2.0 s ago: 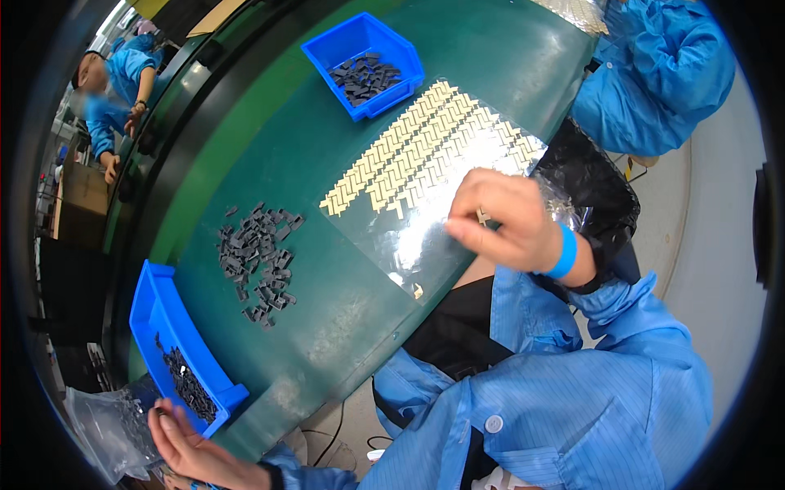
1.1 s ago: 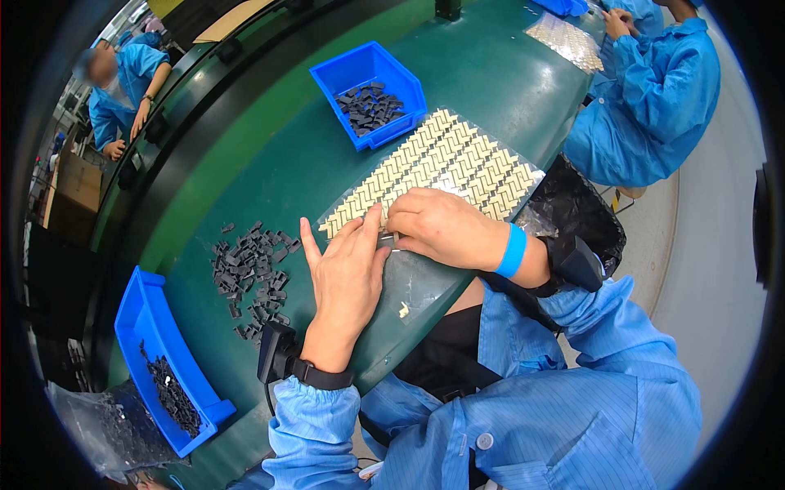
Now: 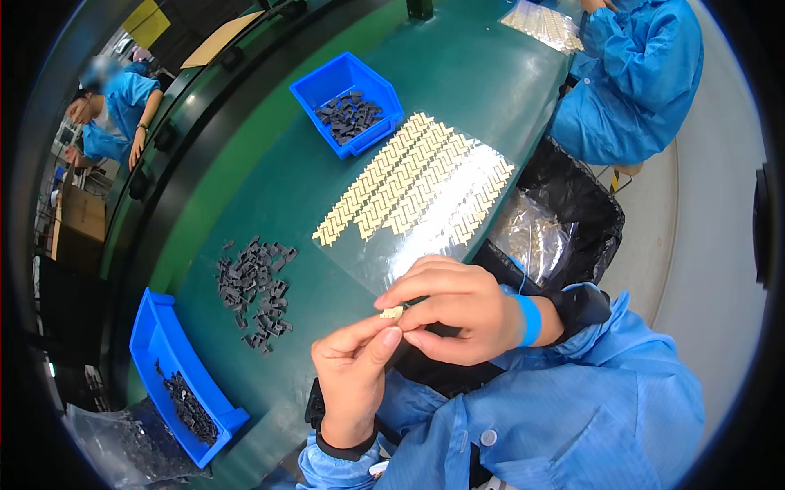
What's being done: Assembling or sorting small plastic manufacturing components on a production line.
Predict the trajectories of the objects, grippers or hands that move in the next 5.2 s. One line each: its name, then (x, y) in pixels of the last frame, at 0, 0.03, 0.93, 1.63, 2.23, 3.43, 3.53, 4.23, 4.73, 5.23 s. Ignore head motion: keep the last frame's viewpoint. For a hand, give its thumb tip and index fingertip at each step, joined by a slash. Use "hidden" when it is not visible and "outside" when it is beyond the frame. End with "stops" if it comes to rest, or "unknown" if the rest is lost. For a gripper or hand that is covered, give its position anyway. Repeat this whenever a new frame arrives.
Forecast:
yellow-backed black adhesive strip: (391, 314) (390, 316) (414, 330) (419, 328) (412, 321) (482, 313) (483, 310) hidden hidden hidden
left hand: (392, 333)/(390, 310) (391, 333)/(391, 312) (412, 339)/(416, 333) (410, 335)/(410, 324) (408, 335)/(412, 324) (468, 327)/(486, 325) (476, 326)/(490, 326) (517, 319)/(529, 311) (539, 273)/(554, 270) (542, 284)/(541, 272)
right hand: (409, 323)/(401, 310) (410, 329)/(402, 316) (524, 231)/(526, 225) (431, 332)/(430, 322) (423, 333)/(419, 323) (499, 310)/(491, 319) (497, 308)/(491, 318) (530, 288)/(523, 292) (546, 240)/(541, 246) (578, 168)/(567, 167)

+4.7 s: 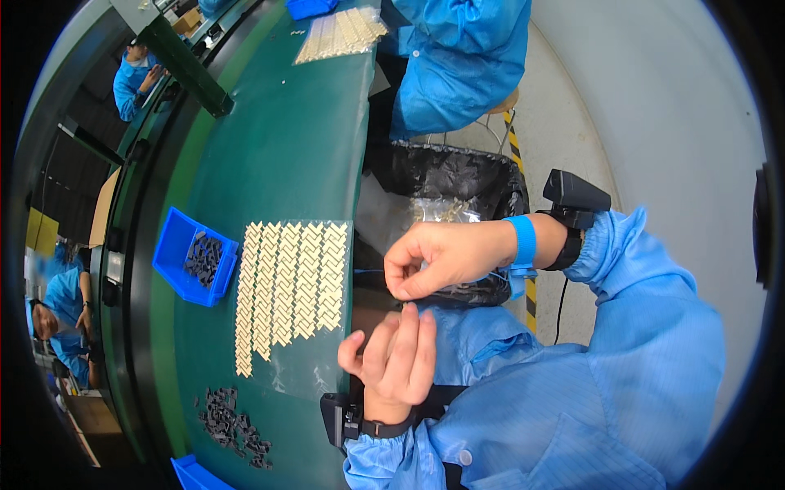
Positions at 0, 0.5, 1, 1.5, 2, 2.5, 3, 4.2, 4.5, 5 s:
yellow-backed black adhesive strip: hidden hidden (340, 386) (306, 425) (289, 426) (283, 396) (304, 464) (320, 431) (319, 427) (318, 424)
small black plastic part: hidden hidden hidden hidden hidden hidden (300, 450) (335, 432) stops
left hand: (416, 324)/(426, 317) (426, 331)/(417, 323) (341, 393)/(321, 382) (305, 434)/(300, 433) (297, 441)/(275, 434) (254, 422)/(241, 418) (296, 455)/(285, 441) (341, 440)/(322, 426) stops
right hand: (400, 296)/(403, 299) (396, 202)/(389, 204) (352, 378)/(349, 375) (308, 405)/(301, 398) (300, 418)/(297, 413) (296, 393)/(292, 387) (324, 458)/(299, 453) (331, 424)/(332, 425) stops

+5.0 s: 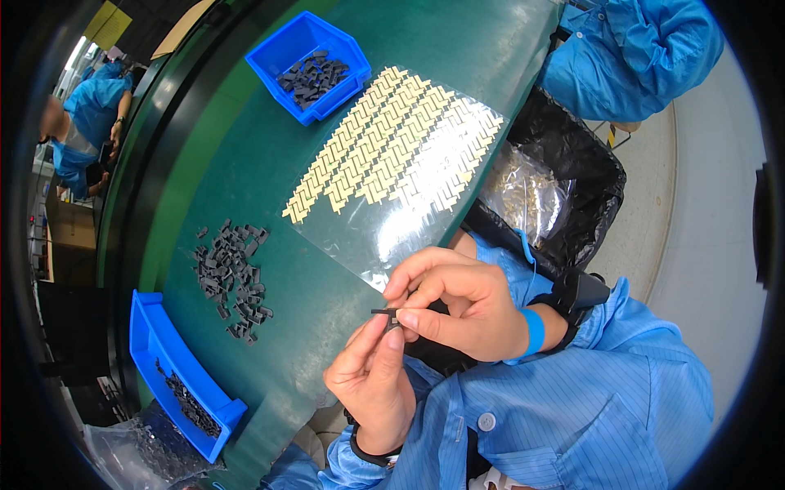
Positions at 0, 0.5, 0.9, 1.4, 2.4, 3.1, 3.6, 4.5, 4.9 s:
left hand: (393, 338)/(378, 313) (384, 338)/(383, 314) (384, 338)/(383, 316) (381, 339)/(376, 320) (379, 329)/(384, 312) (386, 326)/(387, 312) (383, 325)/(389, 313) (401, 341)/(384, 320) (401, 342)/(390, 313)
right hand: (405, 318)/(403, 317) (406, 323)/(412, 320) (407, 323)/(414, 319) (410, 320)/(412, 298) (403, 310)/(411, 306) (405, 317)/(414, 304) (406, 310)/(412, 305) (406, 323)/(413, 303) (414, 326)/(416, 326)

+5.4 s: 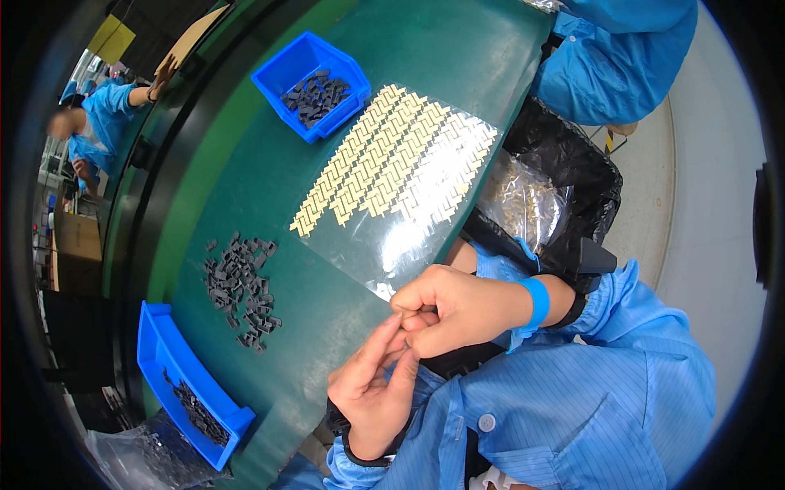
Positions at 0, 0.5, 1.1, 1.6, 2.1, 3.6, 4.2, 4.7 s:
left hand: (413, 349)/(388, 317) (392, 346)/(395, 326) (170, 410)/(144, 403) (401, 234)/(382, 177) (399, 228)/(384, 174) (408, 343)/(405, 333) (396, 338)/(402, 327) (399, 336)/(396, 321)
right hand: (409, 347)/(415, 342) (402, 336)/(417, 314) (447, 198)/(459, 196) (416, 227)/(407, 206) (406, 190)/(405, 179) (421, 339)/(423, 330) (422, 328)/(410, 322) (417, 332)/(413, 326)

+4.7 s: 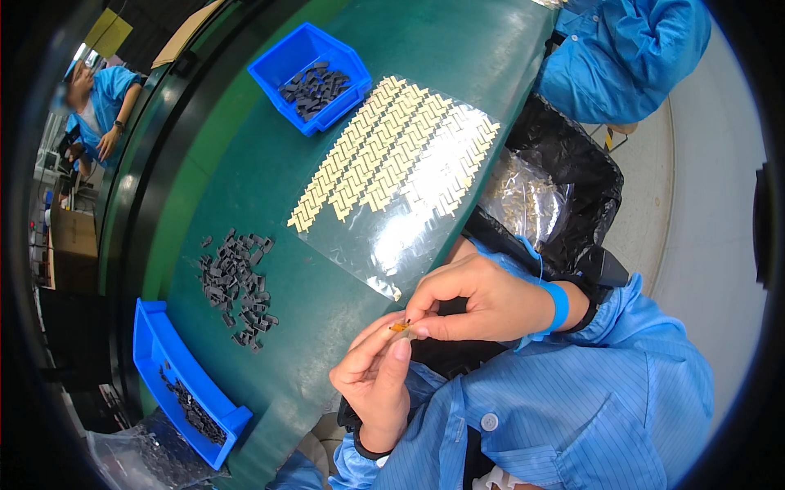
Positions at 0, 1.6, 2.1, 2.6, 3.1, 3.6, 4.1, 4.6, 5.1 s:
yellow-backed black adhesive strip: (401, 327) hidden (396, 363) (371, 261) (403, 251) (381, 337) (362, 383) (376, 348) (388, 319)
small black plastic part: hidden hidden hidden hidden hidden (369, 361) (384, 351) (396, 343) (384, 337)
left hand: (400, 336)/(397, 321) (371, 377)/(382, 375) (396, 385)/(412, 381) (293, 295)/(272, 275) (284, 249)/(283, 234) (347, 366)/(350, 345) (382, 370)/(386, 326) (387, 360)/(386, 328) (387, 348)/(371, 322)
right hand: (419, 332)/(415, 326) (501, 191)/(503, 186) (414, 366)/(412, 358) (390, 268)/(395, 262) (418, 259)/(423, 253) (388, 366)/(377, 320) (412, 362)/(380, 362) (413, 356)/(381, 329) (406, 331)/(401, 323)

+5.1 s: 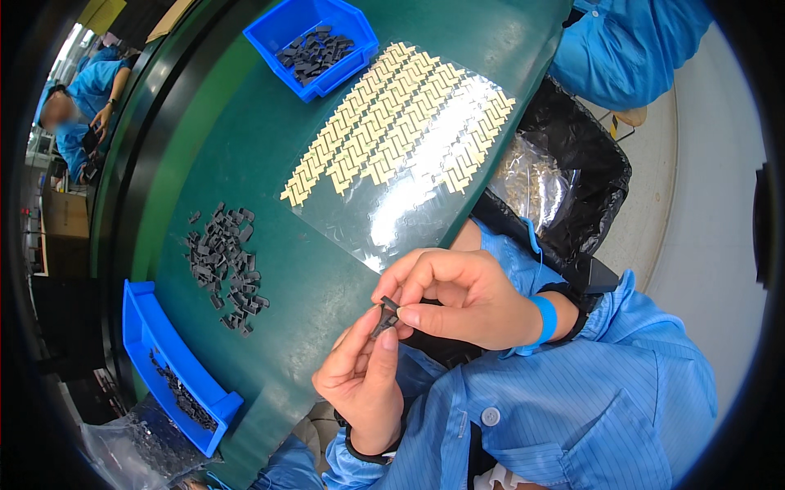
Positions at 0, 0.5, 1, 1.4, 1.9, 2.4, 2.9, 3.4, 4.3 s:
yellow-backed black adhesive strip: (389, 305) (389, 306) (387, 309) (386, 312) (386, 329) hidden hidden hidden hidden
small black plastic part: (384, 323) (384, 322) (383, 324) (383, 322) (385, 333) (398, 331) (384, 324) (197, 408) hidden
left hand: (386, 336)/(369, 307) (389, 332)/(371, 304) (389, 335)/(371, 307) (382, 337)/(369, 309) (378, 346)/(364, 321) (412, 340)/(371, 287) (372, 337)/(375, 303) (211, 420)/(201, 402) (422, 207)/(406, 139)
right hand: (409, 319)/(403, 310) (406, 322)/(406, 314) (403, 328)/(408, 319) (401, 326)/(411, 321) (397, 332)/(405, 314) (406, 335)/(416, 331) (392, 327)/(400, 322) (426, 296)/(455, 263) (441, 196)/(431, 169)

